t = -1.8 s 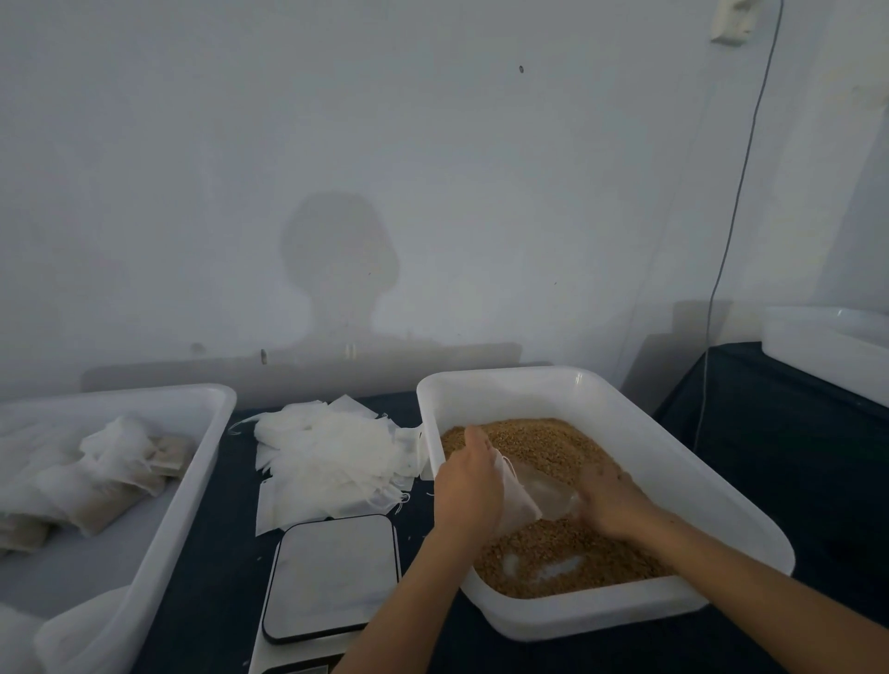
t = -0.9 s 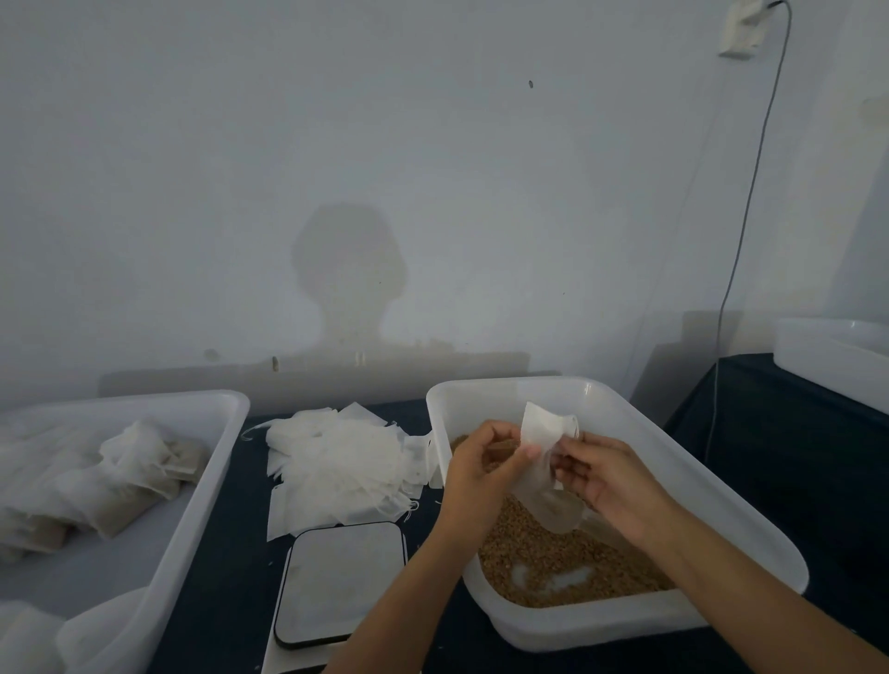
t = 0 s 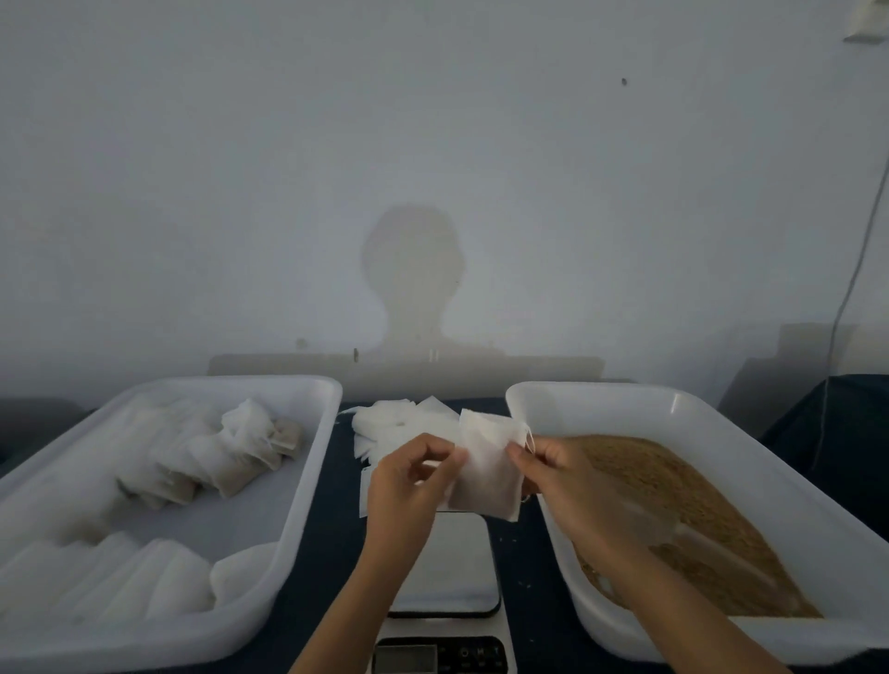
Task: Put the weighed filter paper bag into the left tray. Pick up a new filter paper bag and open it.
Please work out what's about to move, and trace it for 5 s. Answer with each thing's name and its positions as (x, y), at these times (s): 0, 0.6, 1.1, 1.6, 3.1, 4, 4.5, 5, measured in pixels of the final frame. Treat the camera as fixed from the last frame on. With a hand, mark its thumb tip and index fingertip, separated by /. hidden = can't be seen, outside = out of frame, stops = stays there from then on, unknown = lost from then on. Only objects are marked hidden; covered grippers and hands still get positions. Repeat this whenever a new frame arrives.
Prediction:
white filter paper bag: (488, 466) (433, 531) (438, 534) (438, 534) (323, 465) (81, 509) hidden hidden
left hand: (459, 455)/(463, 467) (415, 521)/(412, 525) (386, 512)/(386, 513) (370, 511)/(371, 516) (298, 428)/(294, 449) (58, 525)/(55, 501) (164, 450)/(158, 442) (211, 436)/(211, 441)
right hand: (504, 445)/(493, 467) (450, 507)/(443, 515) (477, 510)/(475, 480) (491, 513)/(482, 488) (389, 480)/(369, 443) (364, 524)/(335, 520) (438, 445)/(440, 434) (443, 440)/(447, 454)

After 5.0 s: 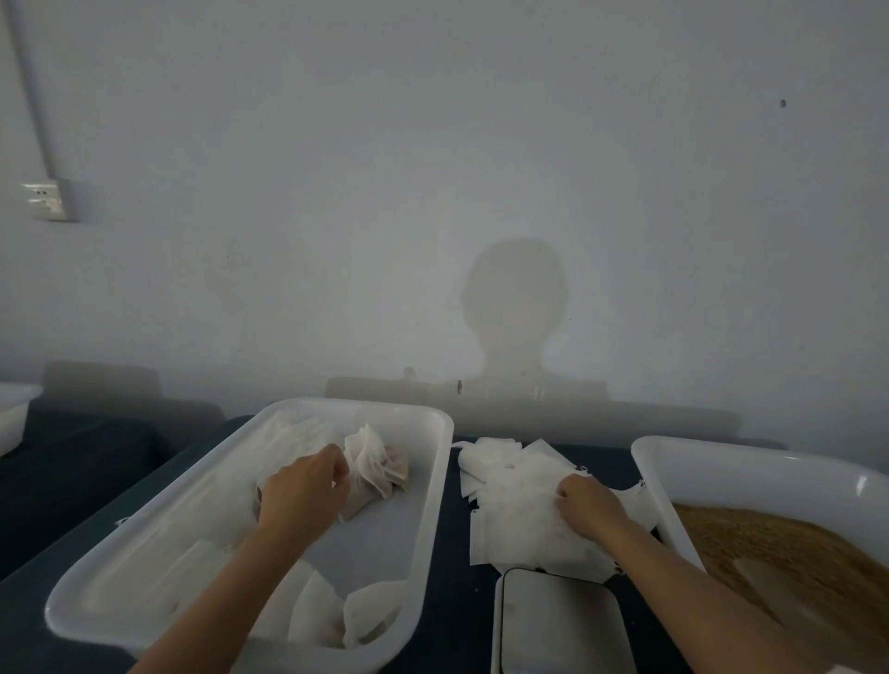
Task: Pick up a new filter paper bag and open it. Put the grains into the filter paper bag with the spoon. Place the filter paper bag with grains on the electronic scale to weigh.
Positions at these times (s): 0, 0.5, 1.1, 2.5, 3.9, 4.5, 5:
white filter paper bag: hidden hidden (589, 483) (821, 602) (817, 606) (828, 617) (827, 619)
clear plastic scoop: (806, 618) (806, 618) (806, 618) (806, 618) (806, 618) (806, 618) (861, 652)
left hand: (342, 460)/(341, 465) (429, 465)/(428, 464) (594, 476)/(598, 502) (828, 543)/(809, 570) (817, 564)/(810, 579) (810, 569)/(803, 579) (803, 585)/(813, 625)
right hand: (560, 492)/(566, 510) (589, 482)/(587, 502) (582, 487)/(593, 512) (803, 559)/(782, 576) (800, 542)/(778, 566) (807, 564)/(837, 598) (847, 630)/(858, 610)

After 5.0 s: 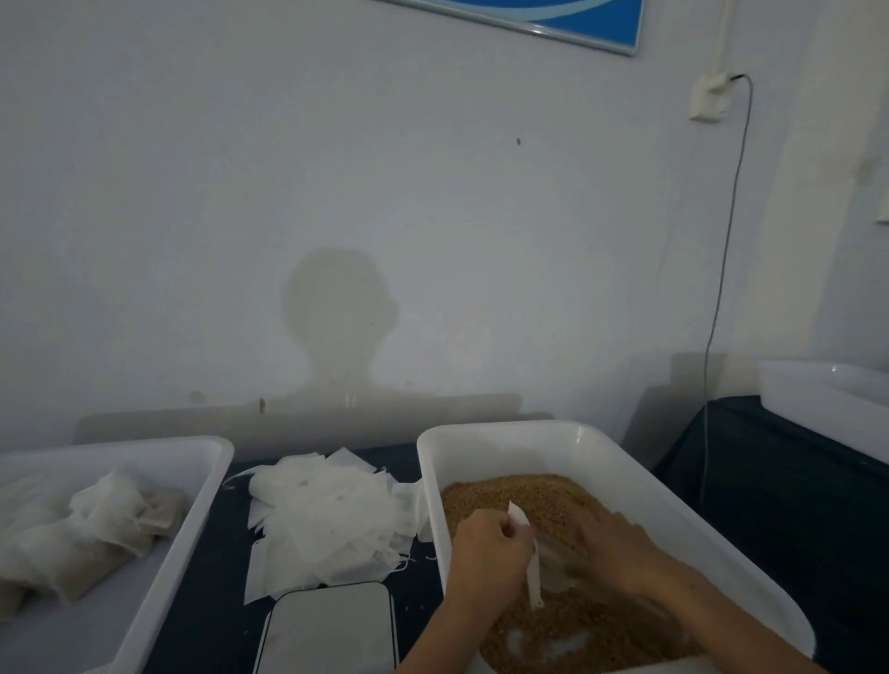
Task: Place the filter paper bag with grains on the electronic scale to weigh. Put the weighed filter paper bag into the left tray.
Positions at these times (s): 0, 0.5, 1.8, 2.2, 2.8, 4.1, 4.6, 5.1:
white filter paper bag: (529, 553) (508, 523) (486, 499) (519, 524) (522, 537) (511, 581) (519, 536) (519, 539)
clear plastic scoop: (572, 567) (603, 546) (577, 548) (633, 535) (621, 532) (617, 516) (636, 516) (586, 563)
left hand: (517, 530)/(519, 561) (495, 526)/(510, 530) (477, 497)/(473, 482) (511, 511)/(502, 527) (509, 524)/(506, 539) (509, 520)/(510, 541) (490, 488)/(500, 509) (489, 487)/(502, 506)
right hand: (553, 555)/(563, 536) (611, 540)/(609, 507) (590, 551)/(592, 543) (660, 543)/(661, 539) (643, 537)/(645, 528) (635, 513)/(640, 510) (660, 529)/(657, 524) (605, 562)/(596, 538)

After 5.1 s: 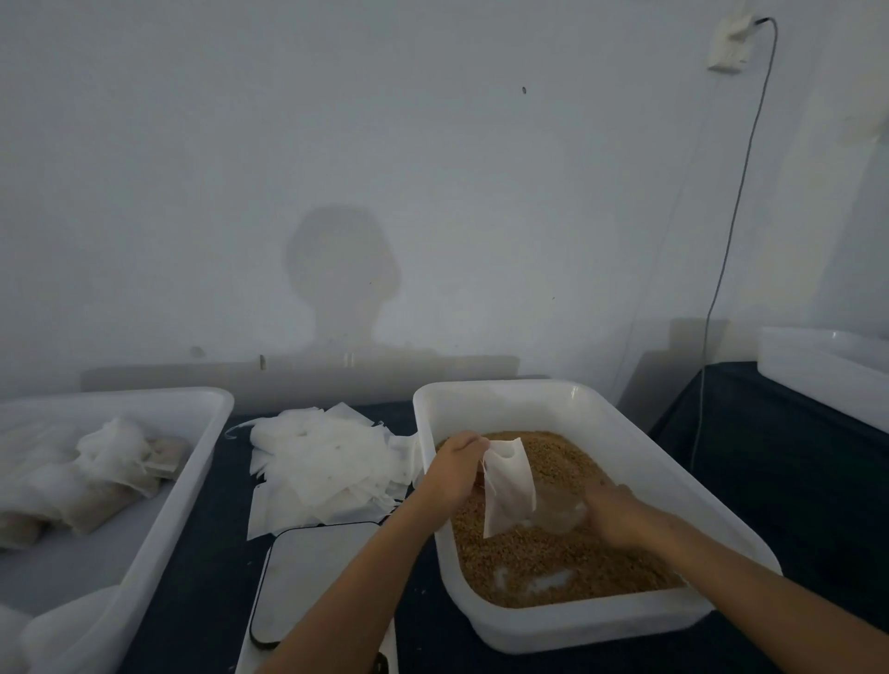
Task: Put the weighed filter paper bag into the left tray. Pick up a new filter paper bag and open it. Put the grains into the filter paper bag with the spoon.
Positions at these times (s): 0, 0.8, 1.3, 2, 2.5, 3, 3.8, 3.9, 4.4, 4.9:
white filter paper bag: (507, 486) (342, 523) (328, 522) (329, 550) (329, 550) (329, 550) (267, 484) (213, 497) outside outside
clear plastic scoop: (572, 511) (528, 523) stops
left hand: (480, 438)/(492, 455) (323, 459)/(331, 482) (306, 518)/(300, 522) (283, 535)/(268, 504) (251, 528)/(246, 510) (279, 529)/(275, 514) (280, 471)/(263, 448) (227, 458)/(213, 455) outside outside
right hand: (590, 511)/(582, 489) (334, 499)/(355, 503) (321, 503)/(343, 512) (363, 522)/(365, 486) (385, 520)/(378, 491) (379, 517)/(371, 495) (263, 455)/(251, 451) (220, 441)/(205, 439) (22, 522)/(8, 505) (23, 526)/outside

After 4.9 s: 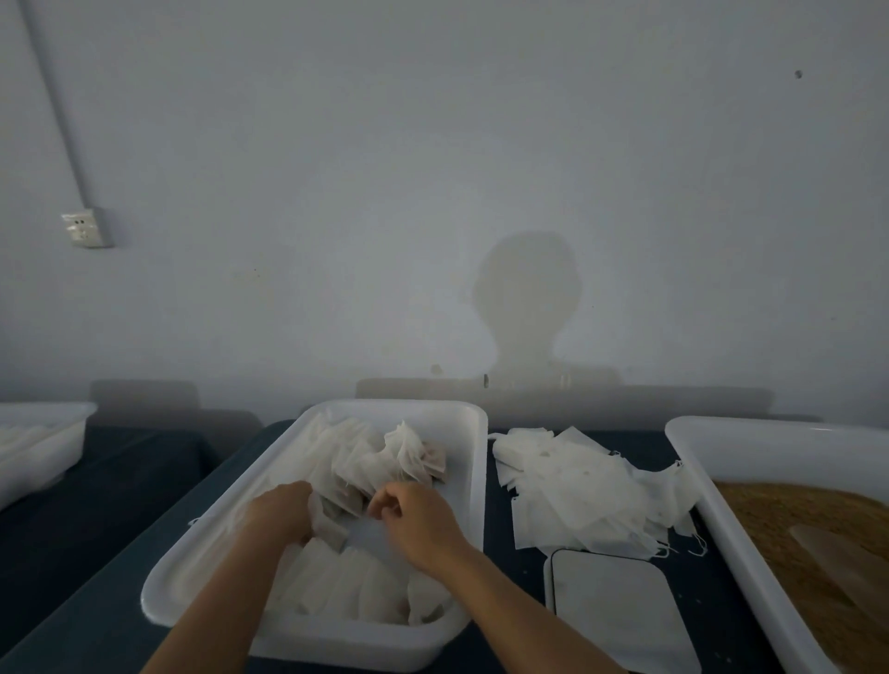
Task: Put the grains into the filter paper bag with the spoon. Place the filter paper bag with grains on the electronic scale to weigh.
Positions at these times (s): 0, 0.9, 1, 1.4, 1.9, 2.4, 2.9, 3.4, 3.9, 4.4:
white filter paper bag: hidden hidden hidden (636, 481) (747, 527) (858, 541) (881, 576) (848, 554) (885, 585) (827, 571)
clear plastic scoop: (856, 573) (856, 573) (856, 573) (856, 573) (856, 573) (856, 573) outside outside outside outside
left hand: (304, 531)/(307, 509) (401, 478)/(398, 479) (429, 473)/(423, 474) (652, 477)/(647, 497) (748, 510)/(749, 532) (840, 518)/(852, 540) (859, 544)/(868, 558) (838, 553)/(829, 547) (869, 579)/(849, 552) (813, 536)/(802, 562)
right hand: (386, 501)/(369, 509) (564, 489)/(568, 491) (574, 475)/(573, 488) (628, 479)/(647, 500) (742, 533)/(747, 535) (855, 523)/(864, 552) outside outside outside outside

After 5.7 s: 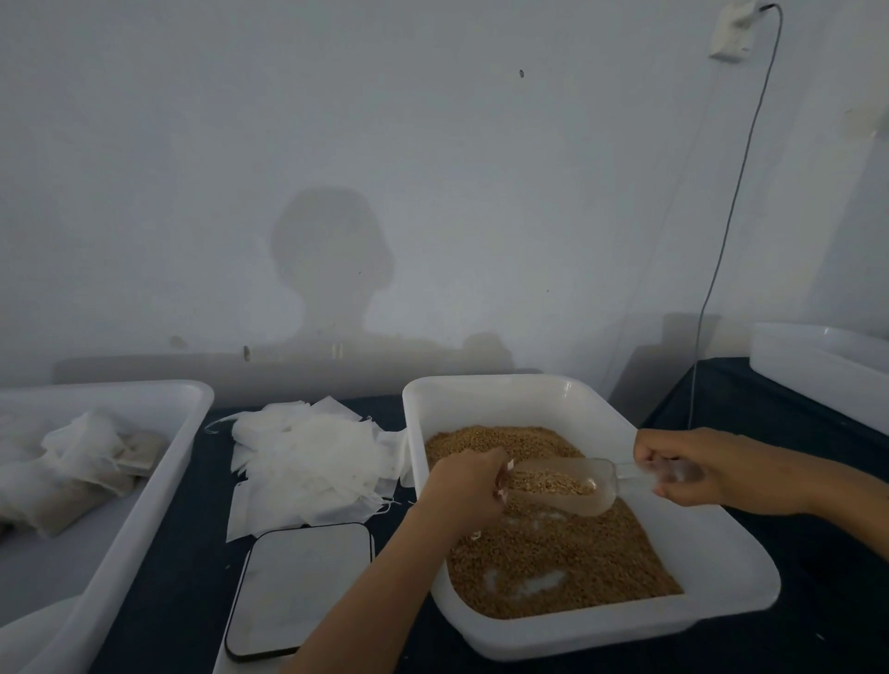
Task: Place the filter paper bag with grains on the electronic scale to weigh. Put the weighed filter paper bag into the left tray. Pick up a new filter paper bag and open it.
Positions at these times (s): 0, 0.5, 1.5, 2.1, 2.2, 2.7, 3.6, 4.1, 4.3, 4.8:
white filter paper bag: (503, 489) (490, 512) (487, 513) (499, 479) (503, 476) (509, 486) (387, 454) (310, 550) stops
clear plastic scoop: (600, 484) (600, 483) (599, 468) (589, 498) (582, 503) (569, 514) stops
left hand: (499, 487)/(504, 472) (505, 497)/(503, 470) (487, 471)/(494, 477) (482, 442)/(484, 444) (485, 442)/(485, 443) (506, 448)/(507, 448) (364, 452)/(359, 474) (298, 530)/(266, 563) (294, 533)/(283, 539) (253, 533)/(243, 518)
right hand: (649, 495)/(656, 487) (647, 482)/(652, 474) (647, 464)/(654, 458) (612, 513)/(619, 510) (597, 518)/(596, 502) (528, 490)/(520, 475) (398, 425)/(400, 451) (332, 514)/(329, 522) (331, 523)/(323, 516) (377, 520)/(367, 494)

